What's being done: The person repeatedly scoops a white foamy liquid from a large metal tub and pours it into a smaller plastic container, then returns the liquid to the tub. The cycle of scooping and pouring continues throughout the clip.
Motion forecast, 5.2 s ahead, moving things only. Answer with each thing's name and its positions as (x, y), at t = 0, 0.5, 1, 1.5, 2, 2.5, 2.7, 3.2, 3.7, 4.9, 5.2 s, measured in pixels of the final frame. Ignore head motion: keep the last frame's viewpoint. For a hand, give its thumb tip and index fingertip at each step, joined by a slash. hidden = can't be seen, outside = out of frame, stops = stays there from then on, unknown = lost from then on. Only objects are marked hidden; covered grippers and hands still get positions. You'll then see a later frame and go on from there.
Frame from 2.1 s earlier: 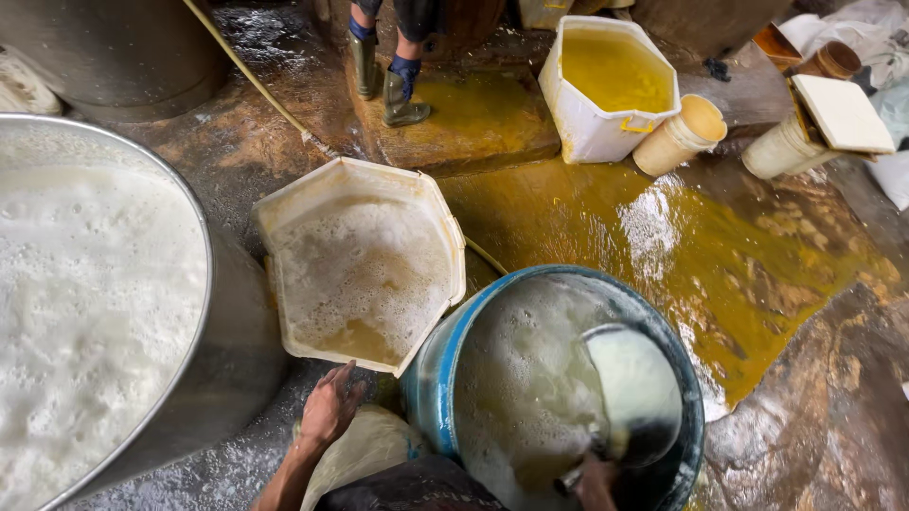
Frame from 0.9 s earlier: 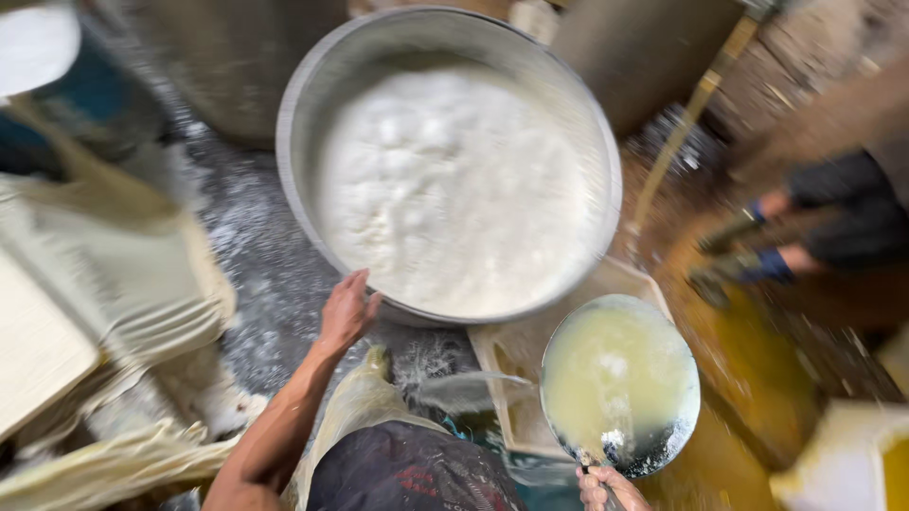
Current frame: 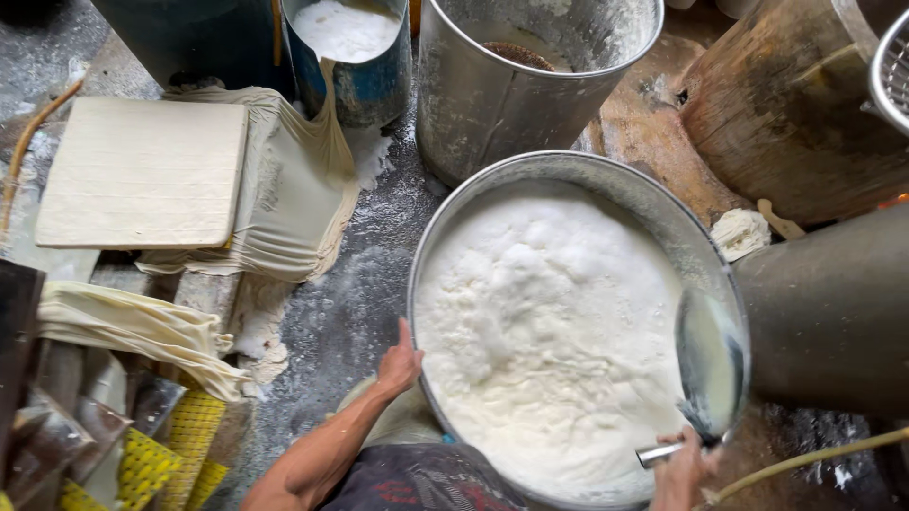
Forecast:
metal scoop with handle: (707, 366) (593, 242) (525, 228) (554, 305) (631, 400) (602, 326) (580, 268) (503, 255) (559, 321) (580, 271) (530, 230)
left hand: (423, 354)/(397, 318) (407, 355)/(381, 322) (402, 353)/(377, 320) (419, 345)/(390, 313) (422, 355)/(397, 319) (410, 362)/(383, 327) (403, 365)/(377, 333) (397, 370)/(370, 337) (412, 356)/(386, 324) (405, 360)/(378, 327) (398, 363)/(371, 331)
right hand: (686, 422)/(723, 418) (594, 271)/(596, 275) (533, 247)/(549, 237) (558, 321)/(591, 298) (626, 444)/(641, 440) (583, 366)/(582, 370) (568, 313)/(567, 316) (519, 280)/(548, 256) (569, 348)/(601, 328) (575, 312)/(576, 309) (551, 264)/(557, 256)

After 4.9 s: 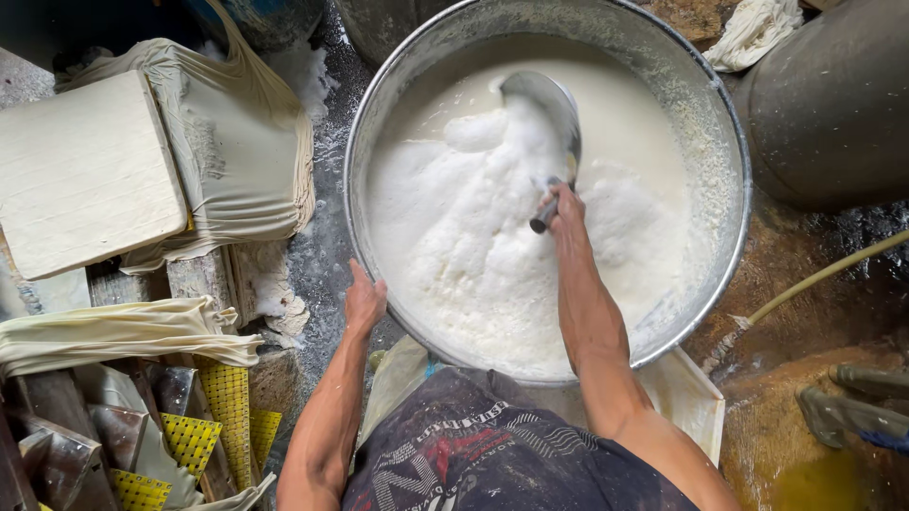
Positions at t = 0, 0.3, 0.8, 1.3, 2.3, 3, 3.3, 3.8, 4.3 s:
metal scoop with handle: (544, 128) (471, 97) (512, 165) (604, 233) (526, 112) (487, 158) (548, 198) (606, 254) (550, 139)
left hand: (383, 280)/(347, 256) (378, 286)/(341, 262) (382, 282)/(345, 258) (390, 274)/(354, 248) (383, 285)/(345, 262) (385, 273)/(351, 251) (391, 265)/(368, 251) (395, 268)/(364, 244) (382, 280)/(349, 257)
right hand: (548, 177)/(551, 173) (506, 130)/(513, 119) (533, 189)/(549, 156) (616, 264)/(641, 243) (535, 162)/(538, 161) (500, 179)/(524, 137) (564, 222)/(594, 183) (607, 296)/(616, 293) (548, 187)/(547, 189)

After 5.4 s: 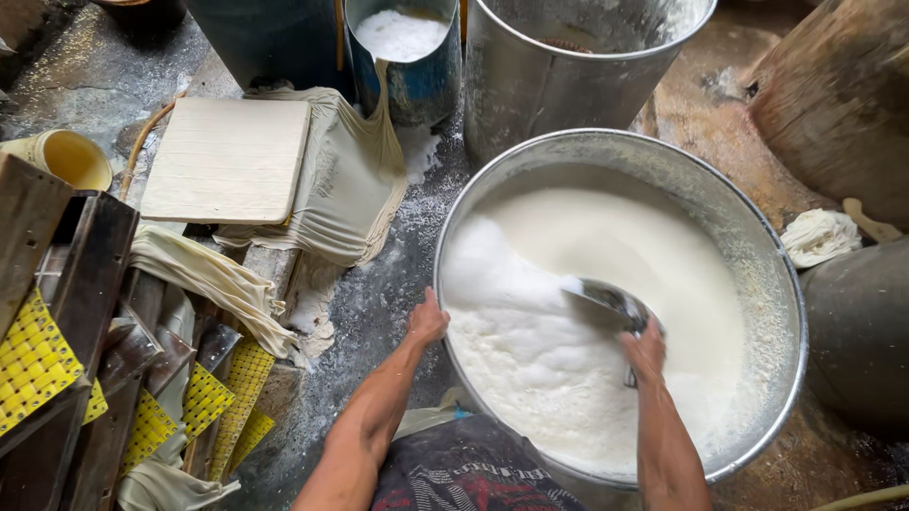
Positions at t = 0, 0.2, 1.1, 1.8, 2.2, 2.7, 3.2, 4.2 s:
metal scoop with handle: (608, 305) (639, 340) (618, 254) (553, 252) (604, 314) (631, 387) (618, 294) (583, 278)
left hand: (446, 312)/(428, 285) (452, 310)/(432, 285) (441, 316)/(419, 290) (439, 313)/(419, 287) (449, 312)/(430, 284) (449, 320)/(437, 295) (434, 327)/(420, 295) (440, 321)/(425, 293)
right hand: (618, 328)/(646, 305) (648, 369)/(671, 354) (608, 292)/(612, 295) (572, 272)/(581, 262) (609, 334)/(635, 318) (627, 430)/(642, 428) (605, 332)/(606, 333) (587, 294)/(612, 274)

